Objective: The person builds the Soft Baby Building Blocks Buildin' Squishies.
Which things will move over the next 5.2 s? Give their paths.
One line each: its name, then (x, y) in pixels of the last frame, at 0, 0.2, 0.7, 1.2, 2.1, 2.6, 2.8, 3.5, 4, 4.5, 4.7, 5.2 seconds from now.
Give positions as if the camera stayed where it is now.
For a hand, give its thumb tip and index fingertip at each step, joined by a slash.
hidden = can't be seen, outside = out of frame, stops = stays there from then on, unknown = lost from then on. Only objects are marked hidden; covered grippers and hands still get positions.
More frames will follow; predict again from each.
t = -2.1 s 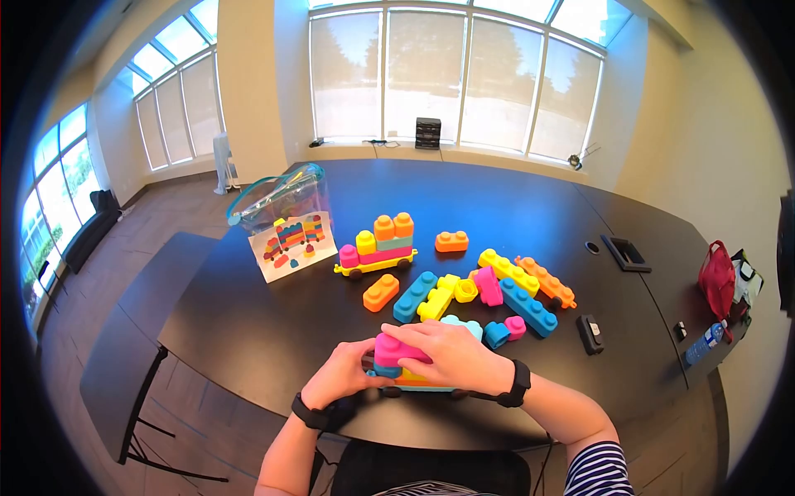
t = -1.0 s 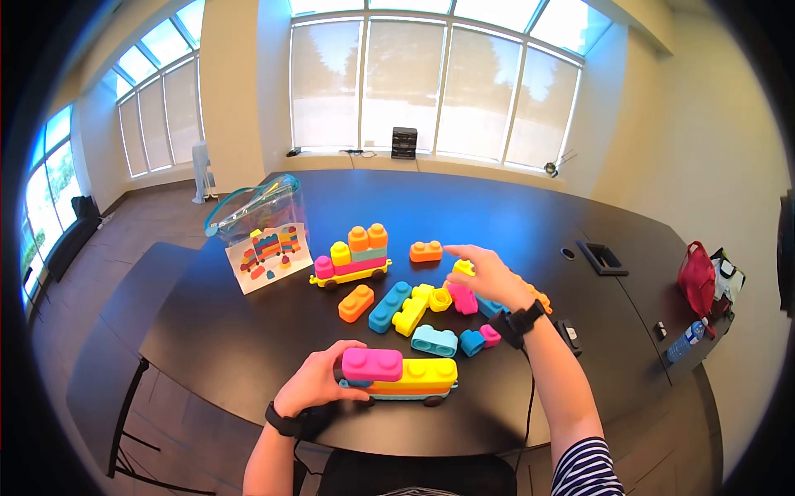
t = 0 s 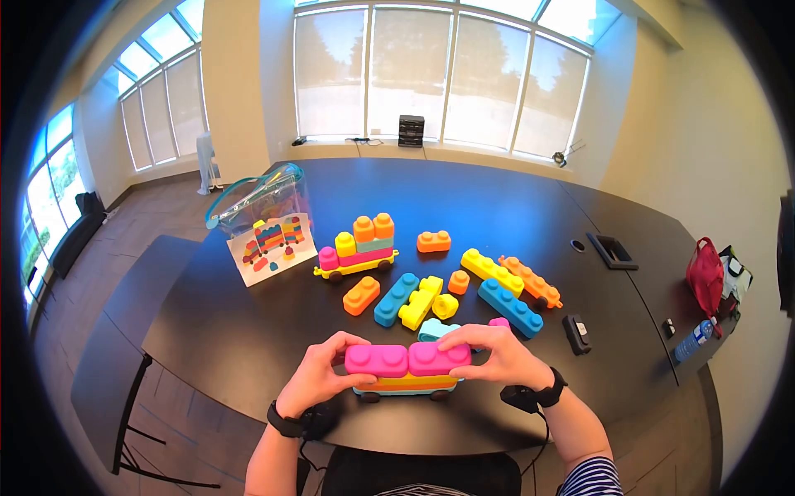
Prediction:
light blue wagon with stacked blocks: (407, 386) (404, 385) (396, 387) (383, 386) (390, 385) (417, 386) (411, 386) (405, 386) (388, 387) (386, 384) (394, 386) (398, 386)
pink two-stud block: (376, 360) (373, 359) (365, 359) (346, 358) (354, 359) (386, 359) (385, 366) (379, 371) (362, 373) (358, 372) (366, 374) (377, 373)
pink two-stud block: (439, 358) (435, 359) (427, 362) (408, 360) (418, 361) (449, 360) (439, 369) (425, 375) (418, 377) (413, 374) (422, 375) (426, 376)
blue four-stud block: (511, 308) (511, 308) (511, 308) (511, 308) (506, 301) (480, 271) (412, 338) (400, 357) (394, 364) (386, 347) (394, 352) (397, 364)
small orange block: (458, 283) (458, 283) (458, 283) (458, 283) (458, 283) (458, 283) (458, 283) (458, 283) (458, 283) (459, 281) (458, 282) (358, 327)
left hand: (376, 379)/(366, 347) (373, 379)/(363, 346) (364, 379)/(358, 346) (346, 380)/(340, 347) (354, 380)/(347, 346) (386, 380)/(378, 341) (385, 380)/(373, 336) (380, 381)/(368, 331) (349, 370)/(345, 330) (345, 370)/(341, 330) (357, 371)/(352, 330) (362, 369)/(356, 333)
right hand: (453, 373)/(443, 344) (448, 375)/(437, 349) (435, 373)/(427, 352) (429, 303)/(412, 275) (504, 302)/(508, 287) (492, 299)/(492, 269) (441, 354)/(426, 322) (425, 369)/(411, 338) (426, 339)/(406, 306) (464, 288)/(456, 267) (457, 286)/(455, 274) (362, 342)/(350, 308)

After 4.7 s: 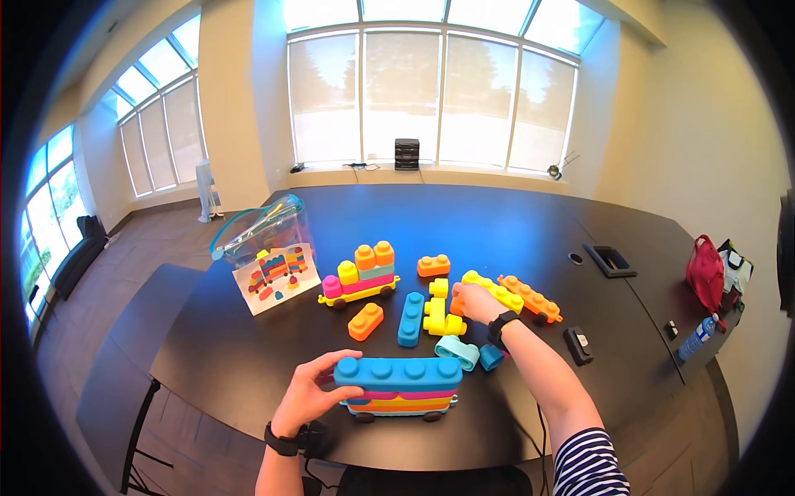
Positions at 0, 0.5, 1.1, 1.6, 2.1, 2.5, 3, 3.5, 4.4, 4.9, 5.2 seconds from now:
light blue wagon with stacked blocks: (400, 405) (405, 406) (404, 408) (406, 402) (416, 398) (484, 380) (572, 326) (557, 261) (446, 272) stops
pink two-stud block: (373, 396) (384, 395) (383, 395) (376, 394) (386, 393) (461, 369) (565, 299) (556, 229) (428, 259) stops
pink two-stud block: (426, 394) (430, 394) (423, 395) (435, 392) (445, 390) (517, 369) (603, 318) (590, 255) (466, 257) stops
blue four-stud block: (397, 373) (402, 380) (400, 388) (408, 374) (422, 372) (497, 347) (592, 290) (580, 226) (447, 242) stops
small orange block: (458, 304) (364, 353) (353, 368) (354, 363) (358, 362) (446, 331) (574, 260) (562, 193) (415, 232) stops
orange two-stud block: (434, 265) (434, 265) (434, 265) (434, 265) (434, 265) (434, 265) (449, 283) (463, 300) (451, 311) stops
long yellow block: (494, 291) (494, 291) (494, 291) (494, 291) (494, 291) (494, 291) (494, 291) (505, 309) (499, 328) stops
left hand: (364, 393)/(358, 354) (369, 391)/(362, 357) (371, 394)/(363, 356) (367, 419)/(359, 380) (385, 414)/(378, 388) (446, 399)/(445, 367) (454, 276)/(450, 249) (455, 305)/(482, 296) (365, 289)/(354, 260) (371, 282)/(363, 262) (369, 285)/(361, 264)
right hand: (457, 307)/(455, 296) (368, 366)/(355, 335) (360, 384)/(339, 348) (460, 416)/(448, 362) (447, 413)/(442, 374) (508, 393)/(501, 366) (585, 349)/(584, 319) (573, 284)/(571, 265) (467, 282)/(461, 269) (465, 274)/(461, 260) (463, 275)/(458, 260)

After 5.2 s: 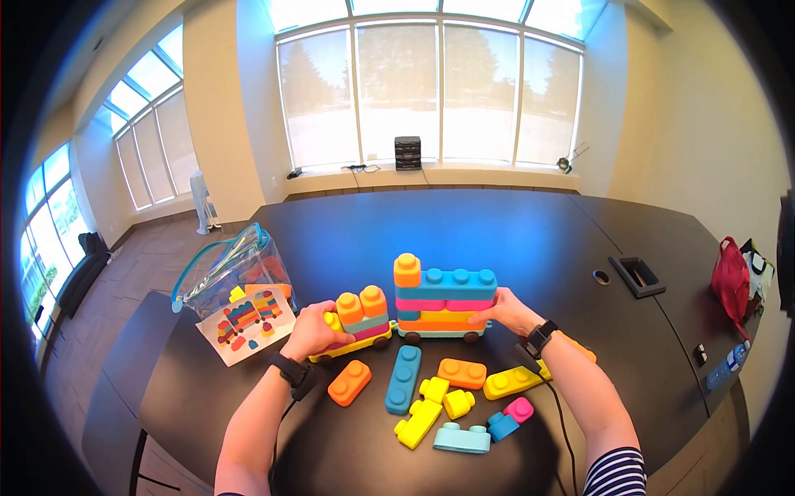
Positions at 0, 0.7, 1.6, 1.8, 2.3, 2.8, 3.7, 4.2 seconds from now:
orange wagon base: (581, 351) (552, 354) (536, 400) outside outside outside outside outside
blue three-stud block: (402, 379) (402, 379) (402, 379) (402, 379) (402, 379) (402, 379) (398, 394) (400, 471)
left hand: (352, 338)/(342, 310) (351, 372)/(333, 351) (441, 489)/(465, 450) (437, 479)/(465, 444) outside/(403, 460) outside/(401, 470) outside/(394, 467) outside/(387, 467)
right hand: (469, 322)/(464, 299) (539, 356)/(540, 329) (505, 369)/(509, 335) (505, 476)/(493, 435) outside/(429, 473) (469, 476)/(471, 440) (399, 380)/(392, 377) (407, 491)/(396, 450)

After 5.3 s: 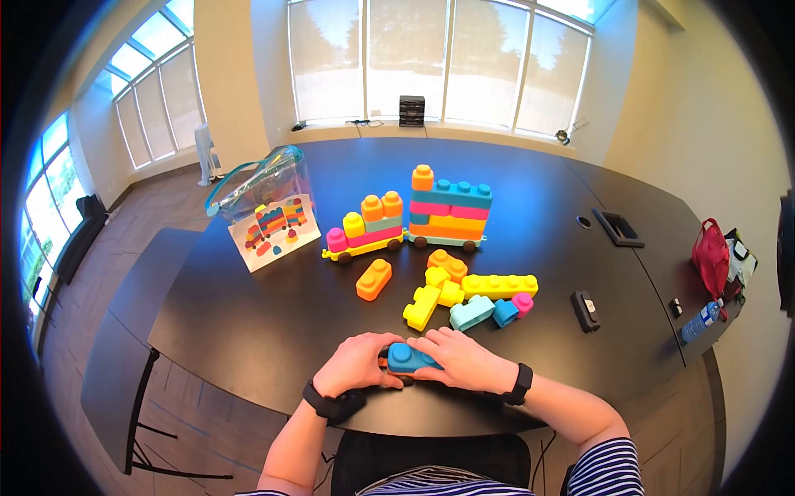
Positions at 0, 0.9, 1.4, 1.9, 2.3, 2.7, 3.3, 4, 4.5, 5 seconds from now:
orange wagon base: hidden (450, 375) (446, 375) (440, 377) (437, 378) stops
blue three-stud block: (412, 358) (430, 361) (426, 360) stops
small yellow block: (451, 294) (451, 293) (468, 291) (486, 352) (482, 361) stops
yellow two-stud block: (421, 308) (421, 308) (421, 308) (421, 308) (421, 308) (421, 308) (421, 308) (421, 308) (420, 315) (413, 324)
left hand: (400, 385)/(401, 344) (412, 378)/(415, 346) (409, 376)/(414, 341) (412, 377)/(411, 342) (410, 376)/(414, 341) (409, 375)/(413, 341) (406, 372)/(408, 339) (405, 373)/(407, 340) (403, 373)/(400, 344) (403, 370)/(397, 329)
right hand: (416, 376)/(410, 343) (452, 293)/(448, 270) (466, 308)/(459, 280) (485, 369)/(481, 336) (481, 378)/(478, 348) (478, 381)/(475, 352) (472, 374)/(472, 345) (460, 311)/(443, 293) (439, 314)/(418, 301) (419, 344)/(425, 311)

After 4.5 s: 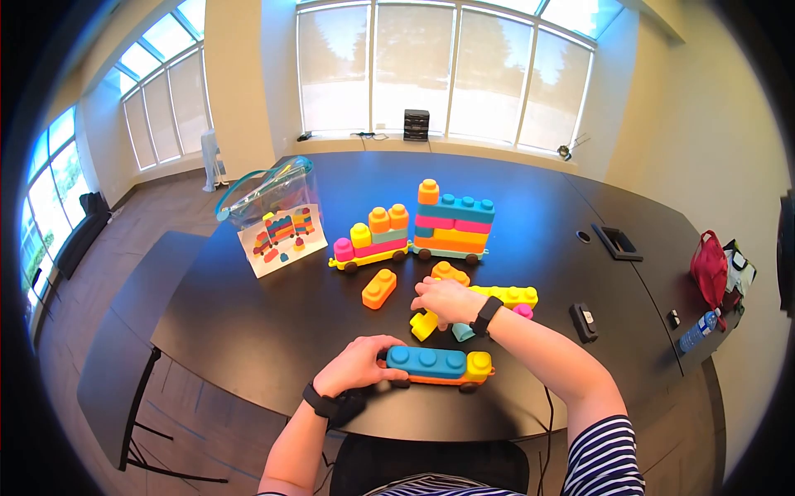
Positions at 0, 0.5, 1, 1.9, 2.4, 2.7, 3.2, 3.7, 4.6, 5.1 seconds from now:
blue three-stud block: (426, 362) (427, 362) (427, 362) (426, 362) (427, 371) (432, 373) (445, 368) (438, 368) (432, 373) (428, 375)
yellow two-stud block: (424, 324) (420, 329) (448, 306) (436, 334) stops
orange two-stud block: (450, 273) (450, 273) (450, 273) (444, 272) (417, 347) (413, 353) stops
orange two-stud block: (379, 288) (379, 288) (379, 288) (379, 288) (379, 288) (379, 288) (379, 288) (377, 292) (476, 350) (465, 358)
left hand: (406, 378)/(405, 350) (407, 375)/(402, 336) (407, 376)/(405, 340) (407, 375)/(404, 346) (405, 376)/(402, 333) stops
right hand: (442, 323)/(422, 310) (424, 349)/(430, 318) (447, 319)/(455, 302) (455, 286)/(452, 266) (434, 363)/(423, 337) (428, 370)/(416, 345) (437, 340)/(419, 324) (395, 293)/(371, 279) (480, 365)/(478, 334) (468, 373)/(464, 341)

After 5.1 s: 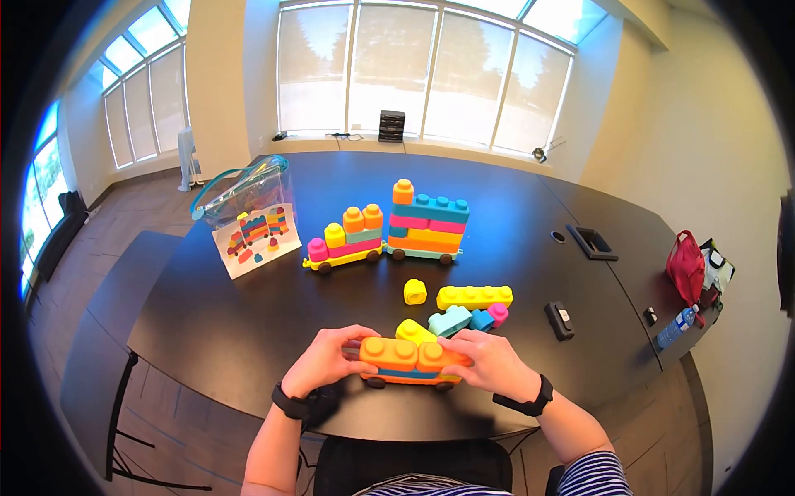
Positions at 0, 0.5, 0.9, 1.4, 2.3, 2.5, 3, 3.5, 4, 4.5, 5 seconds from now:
small yellow block: (415, 291) (415, 291) (415, 291) (415, 291) (415, 291) (415, 291) (412, 293) (423, 279) (435, 347) stops
yellow two-stud block: (416, 332) (416, 332) (416, 332) (417, 325) (392, 344) (393, 346) (395, 340) (397, 337) (404, 336) (401, 334) (395, 339)
orange two-stud block: (442, 357) (443, 358) (445, 357) (446, 357) (438, 366) (444, 356) (444, 356) (445, 354) (462, 349) (452, 351) (454, 354)
left hand: (375, 370)/(377, 338) (373, 370)/(375, 339) (375, 369)/(376, 338) (374, 370)/(377, 339) (373, 370)/(372, 343) (373, 372)/(374, 341) (376, 361)/(378, 324) stops
right hand: (445, 372)/(441, 340) (455, 353)/(439, 338) (424, 338)/(411, 317) (424, 338)/(410, 310) (397, 358)/(380, 331) (418, 290)/(404, 274) (414, 299)/(410, 279) (422, 296)/(422, 265) (440, 360)/(438, 330) (433, 364)/(427, 337) (475, 327)/(482, 305)

